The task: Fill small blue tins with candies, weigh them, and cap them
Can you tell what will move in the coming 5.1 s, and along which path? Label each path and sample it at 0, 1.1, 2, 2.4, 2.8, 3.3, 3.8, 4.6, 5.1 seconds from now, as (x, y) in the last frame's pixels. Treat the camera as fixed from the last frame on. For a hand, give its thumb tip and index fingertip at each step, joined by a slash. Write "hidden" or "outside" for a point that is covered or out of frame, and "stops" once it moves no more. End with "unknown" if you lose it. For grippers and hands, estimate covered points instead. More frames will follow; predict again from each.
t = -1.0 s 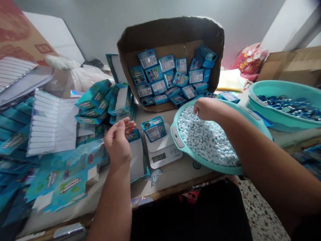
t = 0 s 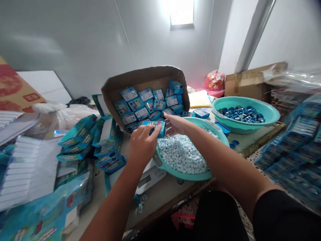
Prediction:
small blue candy tin: (154, 129) (134, 154) (134, 154) (135, 141) (160, 132) (140, 151) (138, 155) stops
left hand: (154, 136)/(160, 125) (109, 149)/(110, 148) (109, 149)/(110, 148) (142, 144)/(140, 136) (156, 138)/(163, 129) (143, 152)/(136, 146) (116, 151)/(120, 147) (118, 152)/(120, 151) (122, 152)/(125, 153)
right hand: (163, 114)/(163, 124) (172, 132)/(170, 132) (173, 131)/(168, 132) (168, 132)/(166, 135) (177, 132)/(175, 131) (174, 132)/(177, 131) (176, 137)/(179, 138) (174, 131)/(172, 132) (146, 136)/(144, 137)

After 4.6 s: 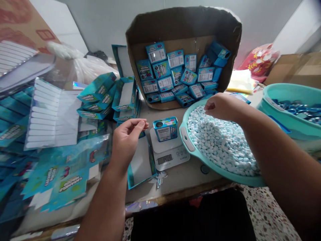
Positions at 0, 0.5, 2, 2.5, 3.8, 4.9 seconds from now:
left hand: (145, 122)/(146, 121) (150, 123)/(151, 125) (151, 123)/(151, 125) (150, 123)/(150, 124) (149, 125)/(150, 122) (148, 127)/(150, 121)
right hand: (209, 113)/(206, 114) (179, 111)/(176, 111) (160, 124)/(167, 128) (167, 125)/(151, 127) unknown

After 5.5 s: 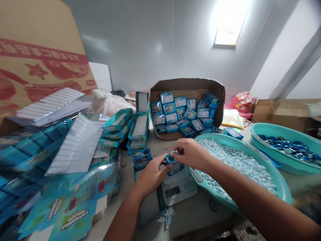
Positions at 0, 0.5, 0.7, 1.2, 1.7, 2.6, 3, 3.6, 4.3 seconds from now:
left hand: (173, 164)/(174, 155) (171, 165)/(173, 155) (169, 164)/(169, 154) (146, 146)/(147, 140) (150, 147)/(148, 142) (163, 153)/(162, 151) (164, 153)/(163, 152) (156, 151)/(155, 148) (175, 167)/(170, 152)
right hand: (174, 154)/(174, 154) (171, 158)/(168, 155) (177, 147)/(172, 146) (197, 152)/(200, 152) (200, 154)/(199, 151) (175, 153)/(171, 153) (178, 153)/(169, 157) (206, 154)/(201, 152) (205, 151)/(199, 151)

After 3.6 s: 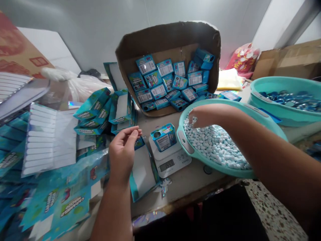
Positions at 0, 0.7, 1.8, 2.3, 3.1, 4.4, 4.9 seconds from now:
small blue candy tin: (164, 138) (164, 138) (136, 151) (131, 141) (134, 139) (131, 143) (131, 143)
small blue candy tin: hidden hidden hidden hidden hidden (175, 99) (218, 139)
left hand: (137, 130)/(138, 128) (164, 143)/(157, 129) (136, 153)/(133, 153) (134, 136)/(126, 144) (140, 144)/(131, 133) unknown
right hand: (198, 124)/(193, 123) (197, 121)/(191, 122) (195, 120)/(194, 121) (187, 122)/(190, 122) (188, 122)/(188, 121) (183, 103)/(177, 97) (246, 143)/(218, 125)

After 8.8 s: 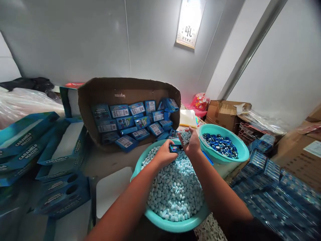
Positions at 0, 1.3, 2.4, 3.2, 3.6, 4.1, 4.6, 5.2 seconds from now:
small blue candy tin: (176, 147) (172, 148) (168, 149) (168, 149) (168, 149) (166, 150) (166, 149) (160, 149)
handful of pale blue candies: (185, 138) (180, 140) (178, 143) hidden hidden hidden hidden hidden
left hand: (175, 155)/(174, 147) (172, 155)/(176, 143) (171, 152)/(170, 142) (169, 152)/(169, 143) (171, 152)/(170, 143) (168, 149)/(168, 141) (168, 149)/(166, 139) (167, 150)/(156, 135)
right hand: (189, 127)/(188, 130) (183, 130)/(179, 137) (180, 129)/(173, 141) (173, 143)/(169, 144) (174, 142)/(170, 133) (176, 143)/(170, 133) (176, 142)/(171, 135) (167, 171)/(165, 163)

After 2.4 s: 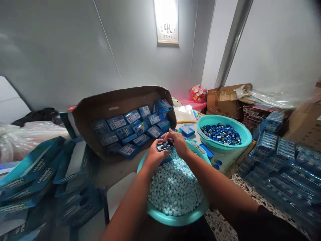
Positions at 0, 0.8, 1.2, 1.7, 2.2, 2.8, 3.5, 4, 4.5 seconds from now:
small blue candy tin: (165, 149) (164, 149) (165, 149) (163, 150) (163, 150) (157, 150) (164, 153) stops
small handful of pale blue candies: hidden hidden hidden hidden hidden (171, 160) (175, 143) (168, 143) (169, 142)
left hand: (167, 151)/(165, 142) (166, 152)/(165, 143) (168, 151)/(165, 143) (165, 149)/(163, 141) (165, 149)/(161, 139) (162, 150)/(150, 138) (168, 159)/(166, 154) (168, 158)/(167, 152) (168, 158)/(166, 151)
right hand: (169, 128)/(166, 141) (168, 142)/(165, 144) (170, 141)/(164, 134) (171, 141)/(163, 133) (172, 141)/(166, 135) (168, 170)/(166, 163) (175, 151)/(170, 148) (174, 149)/(169, 147) (173, 147)/(166, 144)

